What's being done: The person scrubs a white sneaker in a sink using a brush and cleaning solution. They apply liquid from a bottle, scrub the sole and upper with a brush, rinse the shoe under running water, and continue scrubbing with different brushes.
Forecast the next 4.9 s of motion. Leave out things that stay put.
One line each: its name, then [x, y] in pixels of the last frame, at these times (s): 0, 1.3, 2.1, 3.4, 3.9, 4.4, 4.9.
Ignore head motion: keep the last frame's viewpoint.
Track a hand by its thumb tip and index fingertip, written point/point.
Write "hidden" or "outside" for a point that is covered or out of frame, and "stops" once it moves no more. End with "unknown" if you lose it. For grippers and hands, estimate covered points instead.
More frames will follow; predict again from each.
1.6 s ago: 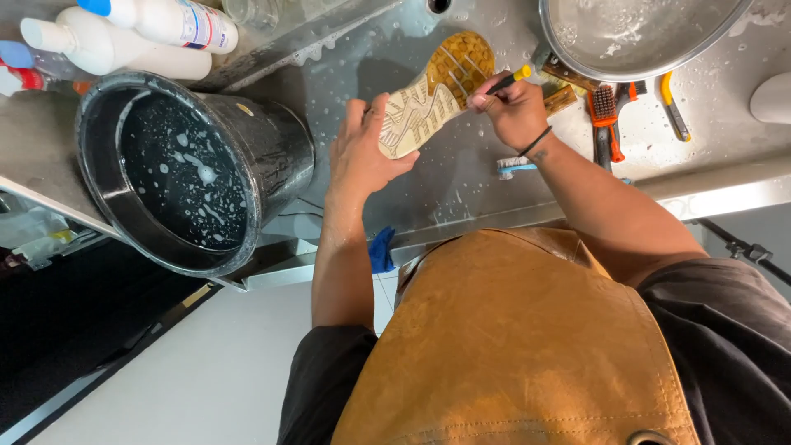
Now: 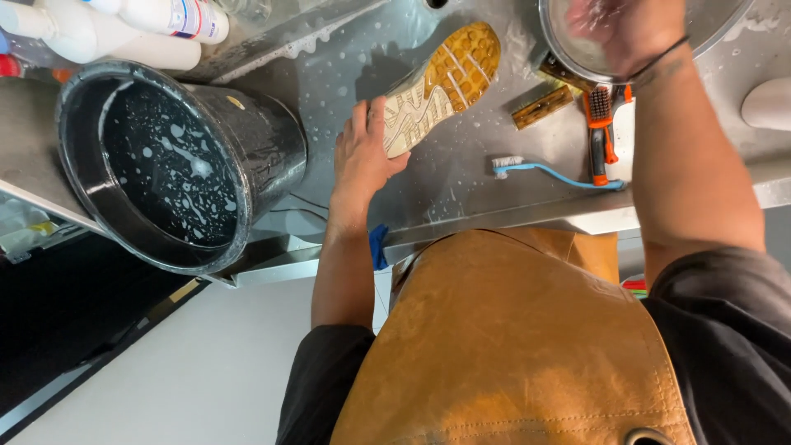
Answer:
black and yellow screwdriver: hidden [520, 90] hidden [525, 92] [518, 90] [546, 72] [565, 23]
left hand: [405, 153]/[381, 100] [426, 135]/[401, 78] [413, 142]/[396, 88] [450, 120]/[422, 58] stops
right hand: outside/[566, 8] [493, 83]/[497, 86] outside [499, 86]/[498, 90] [494, 86]/[495, 91] [525, 66]/[522, 75] [551, 14]/[544, 29]

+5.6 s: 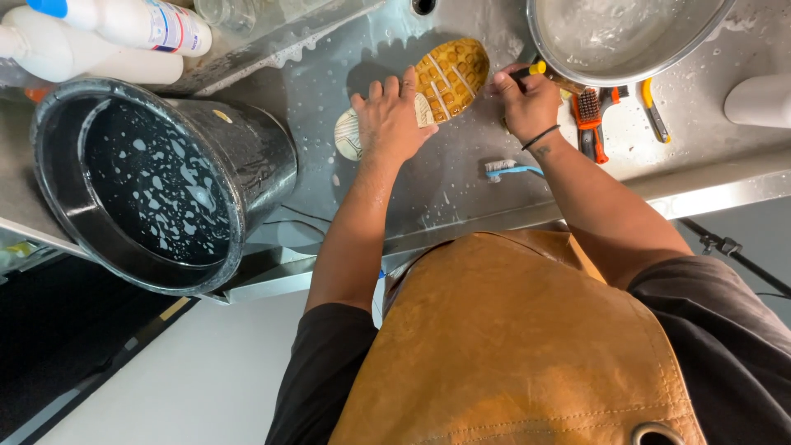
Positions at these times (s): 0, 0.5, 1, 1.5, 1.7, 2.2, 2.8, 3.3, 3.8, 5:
black and yellow screwdriver: [522, 73] [522, 80] [525, 79] [525, 78] [527, 80] [520, 79] [550, 18] [526, 71] [519, 74] [506, 92]
right hand: [496, 74]/[491, 89] [496, 76]/[491, 94] [504, 72]/[503, 80] [506, 70]/[504, 79] [504, 74]/[500, 80] [497, 82]/[494, 92] [524, 33]/[511, 61] [502, 68]/[499, 82] [495, 74]/[488, 91] [487, 88]/[488, 86]

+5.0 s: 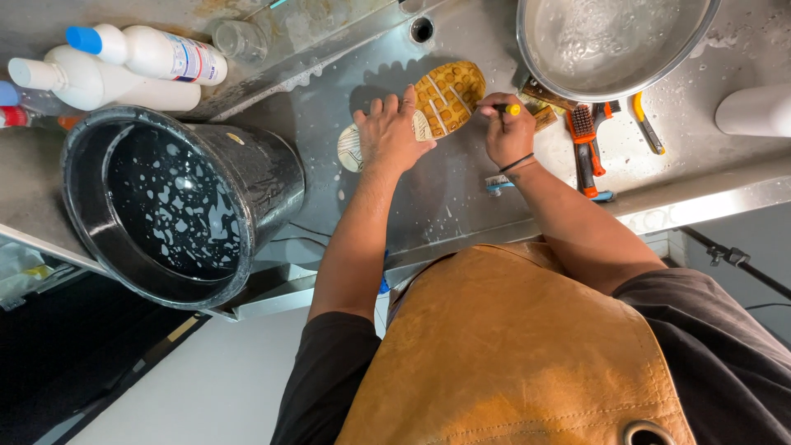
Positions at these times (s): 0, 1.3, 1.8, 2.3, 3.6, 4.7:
black and yellow screwdriver: [501, 109] [513, 104] [511, 111] [565, 3] [494, 82] outside
right hand: [483, 106]/[484, 104] [492, 104]/[498, 102] [507, 94]/[501, 100] [535, 11]/[532, 27] [474, 80]/[473, 82] outside/[587, 12]

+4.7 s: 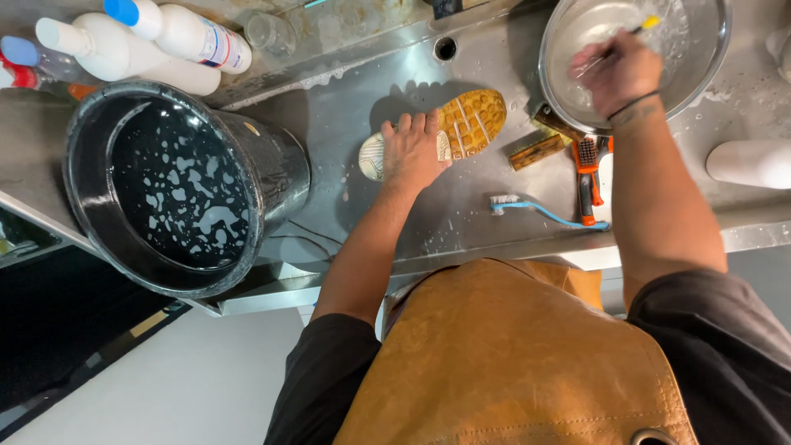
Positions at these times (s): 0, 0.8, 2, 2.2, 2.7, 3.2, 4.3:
white sneaker with amber sole: [441, 131] [439, 130] [430, 141] [431, 137] [430, 132] [431, 131] [440, 148]
white bottle with black pump: [756, 163] [756, 163] [766, 159] [767, 159] [583, 184] [479, 181] [509, 192]
left hand: [451, 164]/[432, 112] [450, 161]/[431, 109] [415, 186]/[366, 143] [424, 186]/[369, 158] [435, 193]/[385, 167] [441, 195]/[393, 171] [434, 216]/[394, 183]
right hand: [613, 38]/[605, 54] outside unknown

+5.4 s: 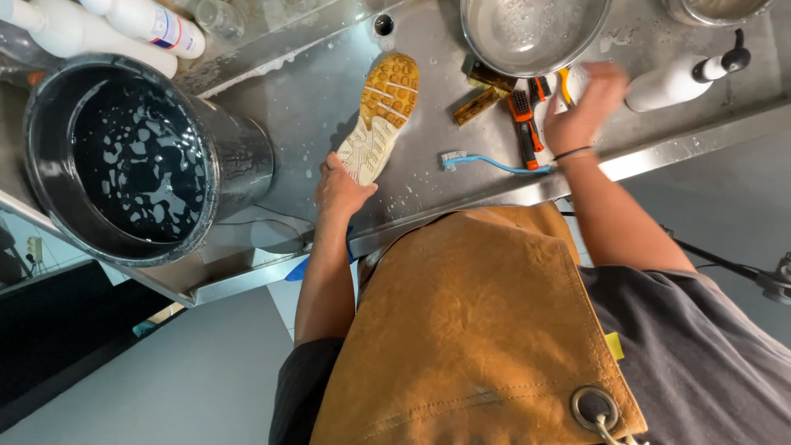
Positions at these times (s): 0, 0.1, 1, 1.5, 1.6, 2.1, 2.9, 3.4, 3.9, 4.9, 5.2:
white sneaker with amber sole: [379, 120] [379, 121] [380, 115] [359, 139] [356, 140] [359, 138] [380, 140] [381, 141] [385, 129] [383, 133] [384, 138]
wooden block scrub brush: [478, 105] [478, 105] [438, 148] [509, 19] [483, 10] [465, 115] [382, 135] [386, 103] [403, 65] [409, 131] [412, 137]
left hand: [376, 187]/[336, 163] [375, 186]/[335, 160] [374, 178]/[333, 149] [352, 199]/[311, 164] [353, 198]/[310, 162] [352, 201]/[310, 163] [384, 199]/[354, 152] [386, 204]/[356, 154] [380, 199]/[349, 150] stops
right hand: [558, 89]/[577, 70] [490, 112]/[506, 88] [437, 181]/[429, 157] [493, 42]/[498, 19] [472, 26]/outside [453, 133]/[463, 108] [387, 144]/[381, 121] [389, 109]/[392, 87] [391, 84]/[398, 74] [406, 133]/[415, 103] [409, 93]/[418, 74]

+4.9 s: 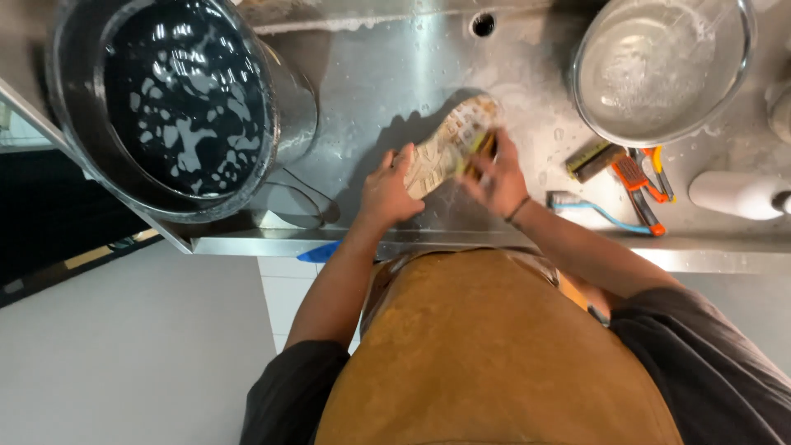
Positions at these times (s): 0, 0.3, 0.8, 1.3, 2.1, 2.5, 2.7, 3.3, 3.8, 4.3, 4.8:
white sneaker with amber sole: [450, 146] [450, 152] [452, 151] [459, 149] [468, 126] [468, 127] [468, 127] [461, 127] [469, 127] [462, 129] [452, 134]
wooden block scrub brush: [478, 153] [474, 155] [501, 107] [493, 118] [464, 155] [504, 108] [490, 122] [499, 108] [460, 157] [458, 127] [494, 90]
left hand: [423, 205]/[410, 142] [422, 209]/[411, 147] [425, 209]/[412, 149] [442, 211]/[426, 160] [449, 193]/[422, 146] [460, 192]/[432, 141] [458, 191]/[429, 142] [457, 189]/[429, 140] [447, 191]/[428, 136] [454, 193]/[421, 140] [445, 192]/[412, 137]
right hand: [471, 150]/[492, 124] [485, 107]/[500, 90] [483, 109]/[496, 98] [470, 142]/[477, 137] [449, 168]/[457, 145] [476, 125]/[490, 102] [467, 149]/[475, 124] [477, 130]/[487, 108] [456, 164]/[456, 150] [456, 127]/[461, 104] [414, 173]/[417, 150]

